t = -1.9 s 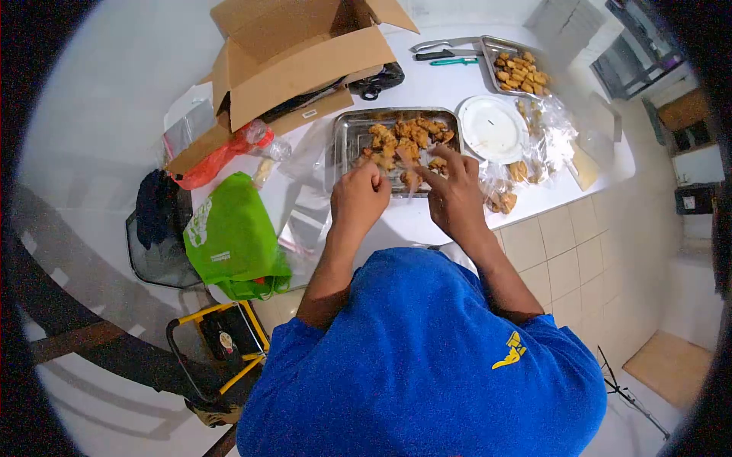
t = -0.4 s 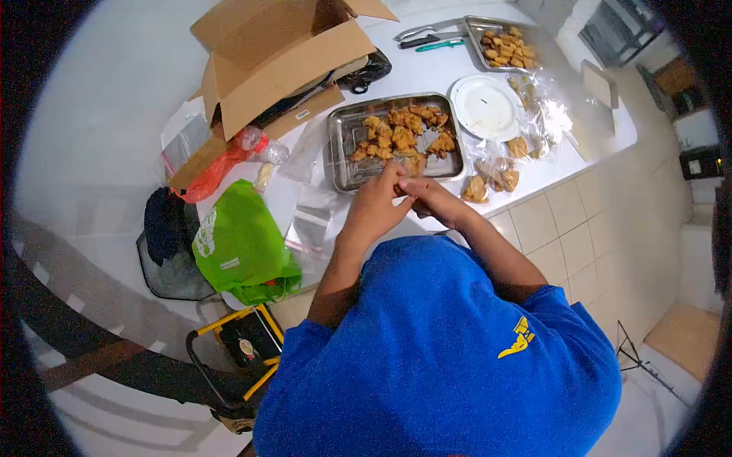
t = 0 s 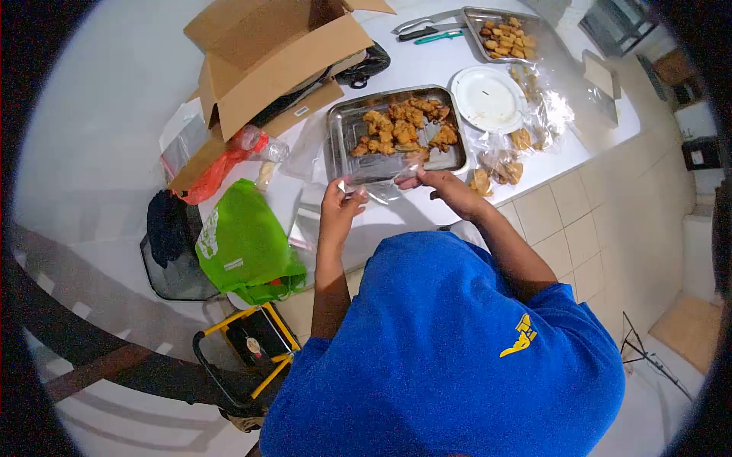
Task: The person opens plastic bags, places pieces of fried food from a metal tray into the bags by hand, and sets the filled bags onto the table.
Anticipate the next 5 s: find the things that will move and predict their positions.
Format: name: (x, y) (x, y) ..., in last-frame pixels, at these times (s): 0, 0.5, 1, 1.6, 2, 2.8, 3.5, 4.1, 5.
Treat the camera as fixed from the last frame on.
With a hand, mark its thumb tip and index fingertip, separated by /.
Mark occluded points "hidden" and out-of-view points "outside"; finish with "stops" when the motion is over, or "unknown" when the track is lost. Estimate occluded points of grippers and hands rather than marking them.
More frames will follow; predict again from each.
clear plastic bag: (381, 185) (379, 192) (400, 198) (404, 201) (410, 214) (401, 207) (376, 227) (382, 221) (376, 255)
piece of fried food: hidden hidden hidden hidden (415, 130) (422, 164) (367, 222) (380, 220) (384, 248)
left hand: (362, 189)/(353, 180) (368, 200)/(341, 179) (407, 209)/(398, 156) (413, 206)/(391, 163) (418, 214)/(362, 205) (416, 200)/(352, 213) (393, 213)/(327, 229) (403, 205)/(345, 212) (377, 264)/(366, 239)
right hand: (418, 173)/(403, 187) (411, 178)/(407, 184) (404, 197)/(398, 193) (417, 194)/(410, 194) (413, 129)/(402, 119) (437, 167)/(398, 153) (391, 221)/(346, 222) (396, 210)/(375, 196) (361, 245)/(353, 242)

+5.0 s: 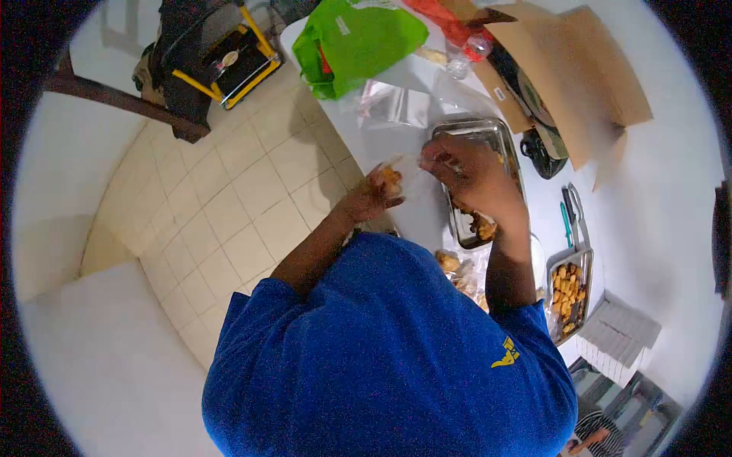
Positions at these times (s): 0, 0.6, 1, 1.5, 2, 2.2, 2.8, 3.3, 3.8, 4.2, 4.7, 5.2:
clear plastic bag: (397, 175) (371, 163) (367, 158) (372, 158) (388, 163) (397, 167) (393, 176) (429, 179) (451, 200) stops
piece of fried food: (390, 181) (361, 176) (355, 171) (360, 172) (375, 172) (385, 181) (378, 188) (409, 197) (442, 207) stops
left hand: (376, 175)/(395, 161) (336, 165)/(353, 161) (330, 161)/(351, 156) (339, 160)/(358, 155) (356, 165)/(367, 156) (366, 177)/(379, 168) (379, 192)/(379, 178) (412, 190)/(414, 155) (421, 185)/(421, 186) (418, 176)/(419, 177) (419, 179)/(424, 177) (421, 185)/(421, 175)
right hand: (431, 163)/(430, 155) (466, 158)/(471, 148) (463, 154)/(470, 147) (470, 153)/(476, 139) (456, 161)/(468, 144) (421, 183)/(435, 164) (409, 183)/(411, 176) (424, 200)/(424, 195) (441, 214)/(454, 194) (446, 207)/(452, 197) (451, 204)/(451, 201) (448, 208)/(447, 201)

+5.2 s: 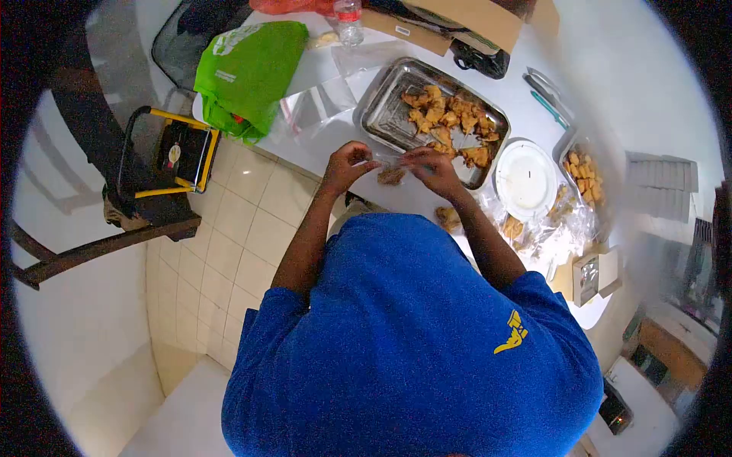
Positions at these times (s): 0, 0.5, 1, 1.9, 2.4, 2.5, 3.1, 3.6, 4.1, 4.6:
clear plastic bag: (389, 169) (390, 169) (395, 173) (458, 206) (421, 197) (421, 197) hidden hidden hidden hidden
piece of fried food: (390, 175) (392, 177) (402, 174) (455, 211) (426, 202) (426, 202) hidden hidden hidden hidden
clear plastic bag: hidden hidden hidden (300, 121) (300, 121) (288, 137) (281, 142) (277, 139) (281, 165) (364, 193)
left hand: (374, 163)/(369, 154) (369, 156)/(363, 143) (371, 158)/(372, 152) (314, 142)/(274, 140) (293, 140)/(269, 149) (292, 141)/(272, 156) (293, 152)/(282, 158) (292, 153)/(282, 163) (278, 172)/(278, 178) (366, 206)/(352, 185)
right hand: (411, 169)/(407, 162) (396, 161)/(395, 154) (400, 176)/(398, 168) (461, 214)/(479, 201) (369, 150)/(366, 131) (353, 141)/(345, 120) (373, 170)/(366, 156) (381, 180)/(374, 170) (386, 191)/(380, 177) (392, 194)/(388, 185)

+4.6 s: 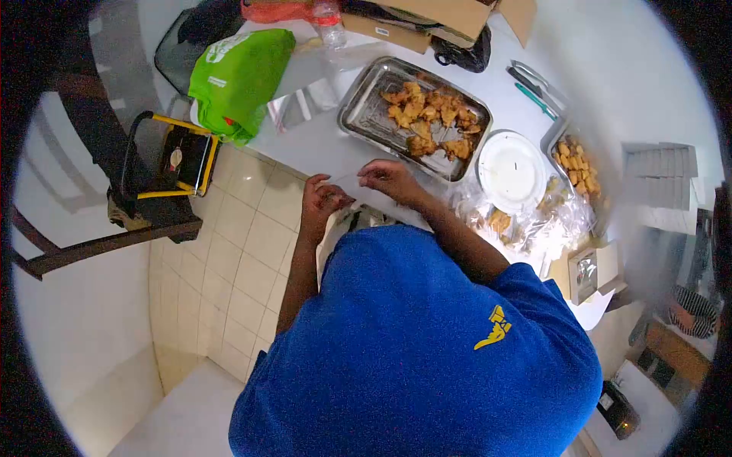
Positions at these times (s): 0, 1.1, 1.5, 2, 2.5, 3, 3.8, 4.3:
clear plastic bag: (347, 189) (368, 177) (375, 178) (369, 178) (363, 175) (366, 177) (348, 194) (334, 206)
left hand: (339, 196)/(327, 177) (361, 180)/(363, 181) (374, 188)/(365, 183) (359, 175)/(354, 176) (345, 173)/(344, 181) (360, 177)/(347, 182) (335, 187)/(328, 185) (316, 206)/(307, 202)
right hand: (363, 184)/(360, 175) (377, 181)/(384, 179) (382, 182)/(384, 172) (364, 198)/(371, 172) (379, 179)/(377, 172) (378, 178)/(373, 153) (349, 192)/(355, 169) (341, 205)/(332, 184)

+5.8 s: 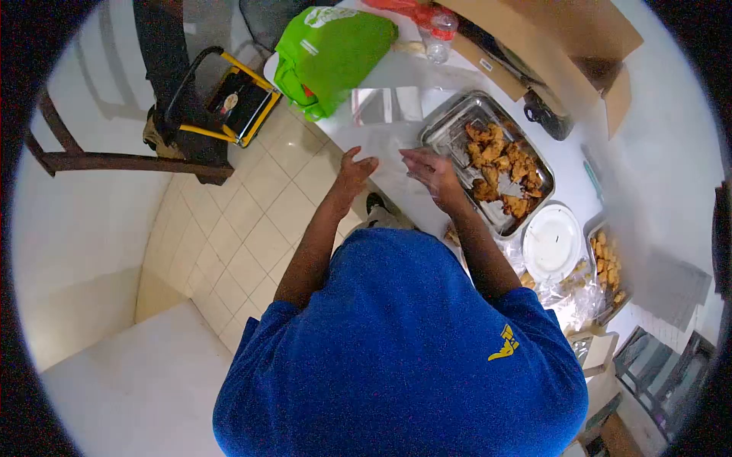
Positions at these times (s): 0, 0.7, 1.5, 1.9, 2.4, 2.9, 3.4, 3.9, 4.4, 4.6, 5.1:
clear plastic bag: (388, 163) (416, 220) (395, 213) (384, 220) (372, 228) (380, 227) (379, 228) (380, 246) (365, 263) (363, 252) (374, 215)
piece of fried food: hidden (503, 183) (495, 176) (480, 166) (387, 248) (381, 238) (380, 231) (374, 245) (356, 267) (354, 258) (379, 219)
left hand: (375, 162)/(357, 150) (419, 227)/(425, 173) (409, 218)/(370, 182) (407, 214)/(360, 187) (401, 209)/(336, 183) (390, 211)/(332, 178) (405, 211)/(334, 180) (348, 215)/(364, 199) (378, 247)/(316, 220) (378, 246)/(313, 222) (354, 221)/(331, 206)
right hand: (410, 163)/(402, 156) (420, 219)/(417, 203) (487, 182)/(499, 178) (478, 175)/(489, 150) (392, 243)/(392, 212) (390, 240)/(388, 207) (395, 234)/(383, 200) (400, 222)/(389, 194) (389, 241)/(372, 225) (388, 230)/(371, 214) (401, 217)/(397, 210)

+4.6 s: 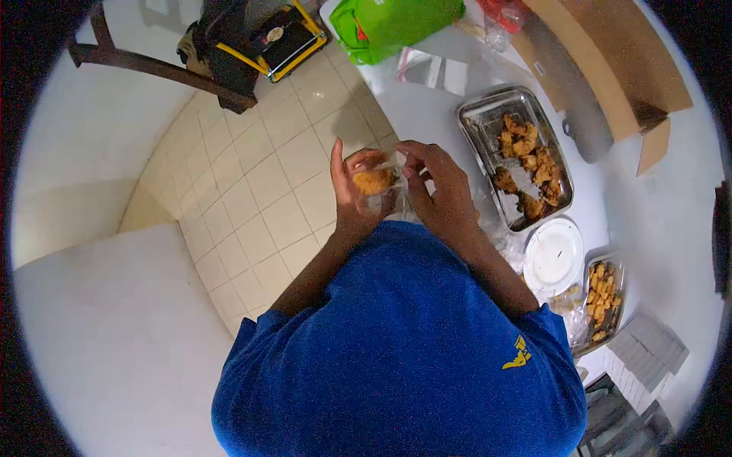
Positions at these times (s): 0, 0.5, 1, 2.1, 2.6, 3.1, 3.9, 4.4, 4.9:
clear plastic bag: (380, 186) (400, 155) (421, 161) (404, 143) (450, 145) (384, 151) (273, 111) stops
piece of fried food: (373, 181) (408, 154) (424, 157) (405, 155) (442, 163) (374, 168) (261, 133) (260, 135) (252, 135)
left hand: (395, 187)/(337, 141) (376, 157)/(356, 136) (405, 152)/(391, 133) (375, 144)/(379, 113) (446, 166)/(431, 125) (375, 140)/(359, 146) (255, 129)/(234, 113) (266, 133)/(263, 128) (257, 129)/(251, 131)
right hand: (414, 169)/(403, 146) (428, 163)/(426, 154) (438, 180)/(438, 171) (420, 141)/(429, 141) (464, 113)/(472, 128) (417, 139)/(422, 84) (301, 116)/(303, 102) (291, 112)/(297, 95) (296, 134)/(296, 108)

